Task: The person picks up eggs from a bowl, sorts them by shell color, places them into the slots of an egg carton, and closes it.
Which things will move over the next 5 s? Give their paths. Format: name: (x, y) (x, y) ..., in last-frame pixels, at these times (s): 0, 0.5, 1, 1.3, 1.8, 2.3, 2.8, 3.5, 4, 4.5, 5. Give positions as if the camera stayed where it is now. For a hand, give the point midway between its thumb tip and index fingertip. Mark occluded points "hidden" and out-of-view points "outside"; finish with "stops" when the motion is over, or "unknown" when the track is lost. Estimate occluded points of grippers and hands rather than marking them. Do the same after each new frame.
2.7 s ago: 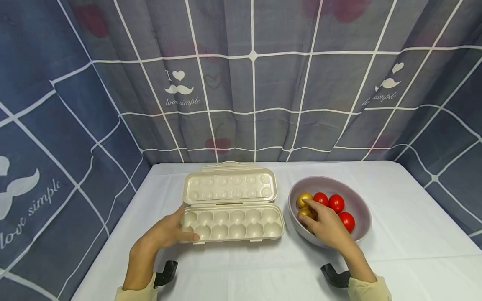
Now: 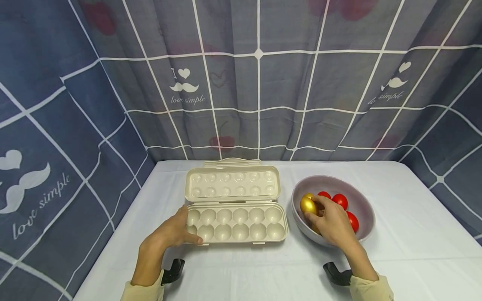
gold egg: (308, 207) (314, 198) (302, 198) (295, 201) (277, 205) (265, 208) (258, 209) (243, 212) (231, 213) (227, 211) (225, 214)
right hand: (308, 208) (313, 200) (302, 201) (294, 204) (275, 208) (263, 212) (255, 212) (239, 215) (227, 218) (223, 214) (222, 216)

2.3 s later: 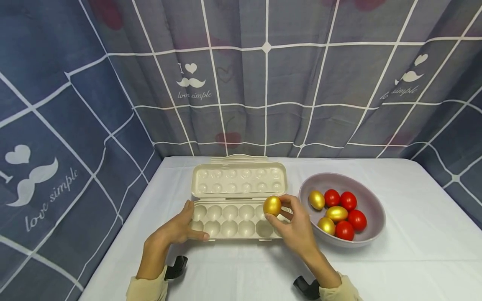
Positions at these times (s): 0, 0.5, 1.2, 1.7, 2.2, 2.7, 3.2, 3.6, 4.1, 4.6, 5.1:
gold egg: (272, 206) (264, 206) (250, 209) (237, 210) (233, 208) stops
right hand: (269, 210) (261, 210) (245, 212) (232, 215) (229, 211) (228, 212) (228, 213) (227, 211) (239, 202) (291, 187) (315, 186)

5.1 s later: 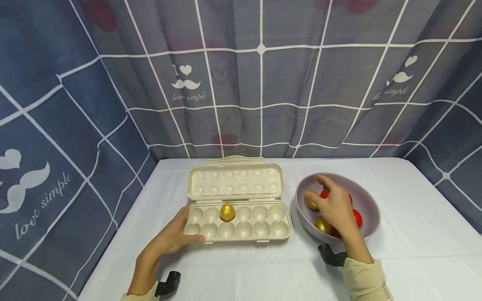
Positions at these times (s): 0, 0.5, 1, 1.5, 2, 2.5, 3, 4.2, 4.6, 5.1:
gold egg: (312, 201) (312, 201) (311, 199) (306, 206) (307, 206) (312, 199) (309, 194) (276, 195) (267, 198) (256, 203)
right hand: (311, 186) (311, 196) (307, 200) (305, 207) (305, 207) (310, 200) (308, 195) (274, 197) (263, 199) (253, 207)

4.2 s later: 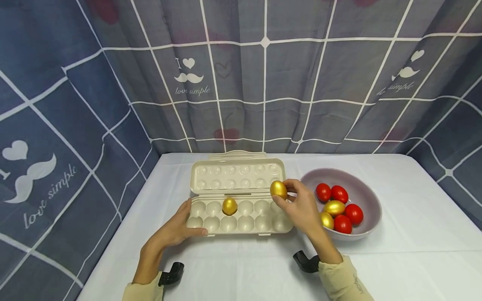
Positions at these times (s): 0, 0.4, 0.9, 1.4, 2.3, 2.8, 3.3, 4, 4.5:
gold egg: (279, 190) (269, 193) (258, 198) (251, 202) (245, 205) stops
right hand: (276, 193) (265, 194) (255, 202) (248, 206) (242, 210) (242, 207) (245, 204) (260, 198) (279, 200)

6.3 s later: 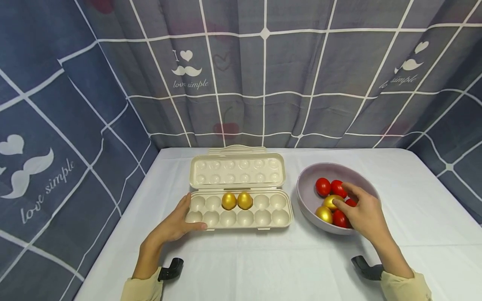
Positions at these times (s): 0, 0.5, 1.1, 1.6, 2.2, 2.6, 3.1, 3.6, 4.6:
gold egg: (333, 202) (332, 202) (325, 200) (323, 199) (323, 197) (323, 194) (325, 189) (325, 188) (326, 184)
right hand: (339, 194) (333, 199) (323, 199) (319, 200) (321, 198) (324, 193) (325, 189) (327, 187) (329, 183)

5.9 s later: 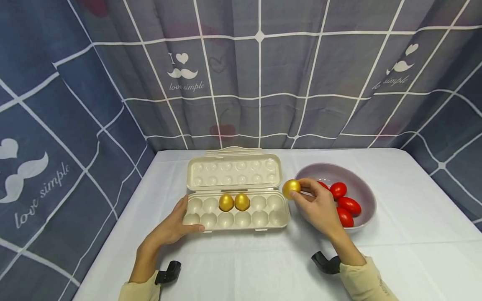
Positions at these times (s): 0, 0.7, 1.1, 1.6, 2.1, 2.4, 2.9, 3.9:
gold egg: (291, 190) (280, 192) (270, 196) (263, 200) (258, 202) stops
right hand: (292, 190) (279, 193) (268, 196) (260, 202) (255, 202) (255, 202) (255, 201) (262, 198)

